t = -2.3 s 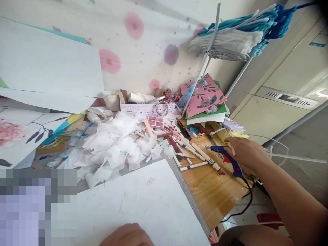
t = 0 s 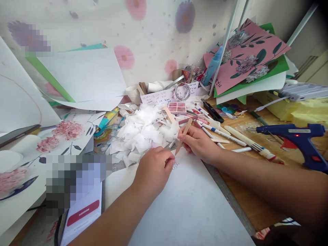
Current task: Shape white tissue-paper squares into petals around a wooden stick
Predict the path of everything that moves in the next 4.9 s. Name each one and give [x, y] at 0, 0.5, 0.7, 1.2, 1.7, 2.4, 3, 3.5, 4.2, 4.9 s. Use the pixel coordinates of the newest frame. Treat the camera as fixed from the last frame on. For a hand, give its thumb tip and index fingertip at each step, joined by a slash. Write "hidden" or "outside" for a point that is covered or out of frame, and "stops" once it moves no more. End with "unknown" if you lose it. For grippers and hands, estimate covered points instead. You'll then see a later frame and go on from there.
flat wooden craft stick: [183, 136] [181, 140] [181, 140] [182, 139] [180, 144] [183, 141] [180, 144] [183, 142] [182, 144] [188, 138]
white tissue-paper square: [174, 156] [175, 161] [175, 164] [175, 164] hidden hidden hidden hidden hidden hidden
white tissue-paper square: hidden hidden hidden hidden [160, 176] [171, 155] [169, 155] [168, 156] [169, 156] [167, 152]
left hand: [169, 160]/[174, 165] [170, 159]/[174, 164] [170, 159]/[173, 164] [166, 153]/[172, 154] [159, 180]/[160, 175] [166, 154]/[167, 158] [161, 154]/[162, 159] [161, 153]/[162, 158] [163, 154]/[165, 158] [159, 151]/[160, 154]
right hand: [177, 135]/[181, 140] [174, 138]/[179, 143] [174, 139]/[178, 143] [177, 136]/[181, 140] [174, 144]/[178, 148] [177, 139]/[181, 144] [174, 143]/[178, 147] [176, 140]/[180, 146] [176, 141]/[181, 147] [187, 130]/[189, 135]

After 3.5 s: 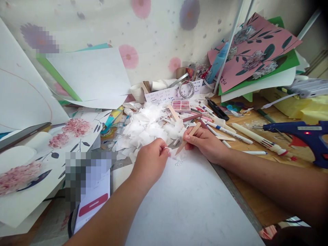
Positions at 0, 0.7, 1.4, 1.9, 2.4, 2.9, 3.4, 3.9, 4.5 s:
white tissue-paper square: [173, 152] [174, 153] [172, 149] [179, 156] [179, 155] [178, 157] [179, 158] stops
left hand: [166, 150]/[167, 155] [168, 151]/[170, 155] [164, 148]/[165, 151] [171, 158]/[171, 163] [173, 159]/[178, 164] [169, 160]/[173, 163] [171, 158]/[174, 159] stops
right hand: [182, 137]/[185, 143] [182, 138]/[186, 144] [193, 127]/[194, 132] [184, 137]/[188, 142] [186, 132]/[188, 138] [176, 138]/[180, 145] [177, 138]/[180, 145] [176, 136]/[181, 142] [179, 134]/[184, 139]

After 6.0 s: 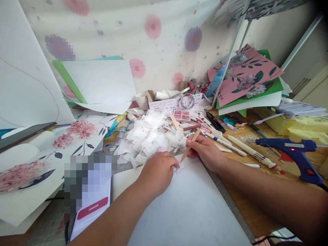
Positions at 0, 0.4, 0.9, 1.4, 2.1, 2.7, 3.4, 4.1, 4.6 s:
flat wooden craft stick: [190, 145] [189, 134] [183, 136] [183, 138] [177, 145] [176, 148] [177, 148] [187, 145] [188, 136]
white tissue-paper square: hidden [178, 135] [172, 141] [170, 159] [176, 163] [178, 165] stops
left hand: [169, 165]/[180, 170] [164, 157]/[174, 154] [171, 156]/[170, 140] [162, 165]/[167, 171] [168, 168]/[172, 173] [169, 167]/[173, 171] [170, 166]/[173, 170] [167, 162]/[171, 165] [163, 155]/[168, 157]
right hand: [187, 138]/[190, 144] [186, 137]/[185, 139] [181, 148]/[181, 149] [176, 132]/[175, 143] [170, 144]/[173, 154] [170, 145]/[174, 154] [170, 146]/[176, 154] [182, 140]/[183, 149] [185, 139]/[182, 140]

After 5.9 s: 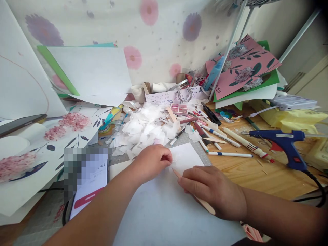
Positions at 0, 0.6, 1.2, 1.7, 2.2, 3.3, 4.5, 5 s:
flat wooden craft stick: [194, 192] [178, 195] [172, 193] [177, 203] [195, 123] [191, 130] [203, 194] [198, 191]
white tissue-paper square: hidden hidden hidden hidden hidden [173, 146] [182, 162] [182, 162]
left hand: [167, 162]/[170, 167] [166, 161]/[170, 165] [164, 162]/[170, 166] [161, 160]/[167, 165] [170, 162]/[178, 162] [174, 147]/[172, 144] [170, 166]/[174, 165] [170, 162]/[174, 167]
right hand: [189, 190]/[179, 186] [181, 195]/[174, 187] [178, 192]/[173, 190] [177, 201]/[174, 197] [188, 124]/[186, 132] [180, 145]/[184, 145] [199, 192]/[188, 185] [196, 187]/[184, 182]

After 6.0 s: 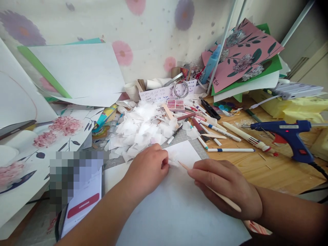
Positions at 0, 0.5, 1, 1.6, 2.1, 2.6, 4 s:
flat wooden craft stick: [209, 186] [197, 190] [187, 123] [176, 122] [207, 137] [202, 156] [214, 134]
white tissue-paper square: hidden hidden [172, 124] [154, 139] [178, 162] [178, 162] [173, 162]
left hand: [163, 164]/[164, 170] [168, 164]/[172, 171] [160, 167]/[164, 174] [157, 143]/[157, 134] [174, 159]/[176, 164] [172, 160]/[173, 166] [160, 164]/[167, 169]
right hand: [198, 181]/[189, 177] [193, 188]/[184, 185] [182, 124]/[180, 127] [169, 134]/[172, 135] [196, 131]/[192, 146] [195, 157]/[191, 163] [205, 131]/[202, 141]

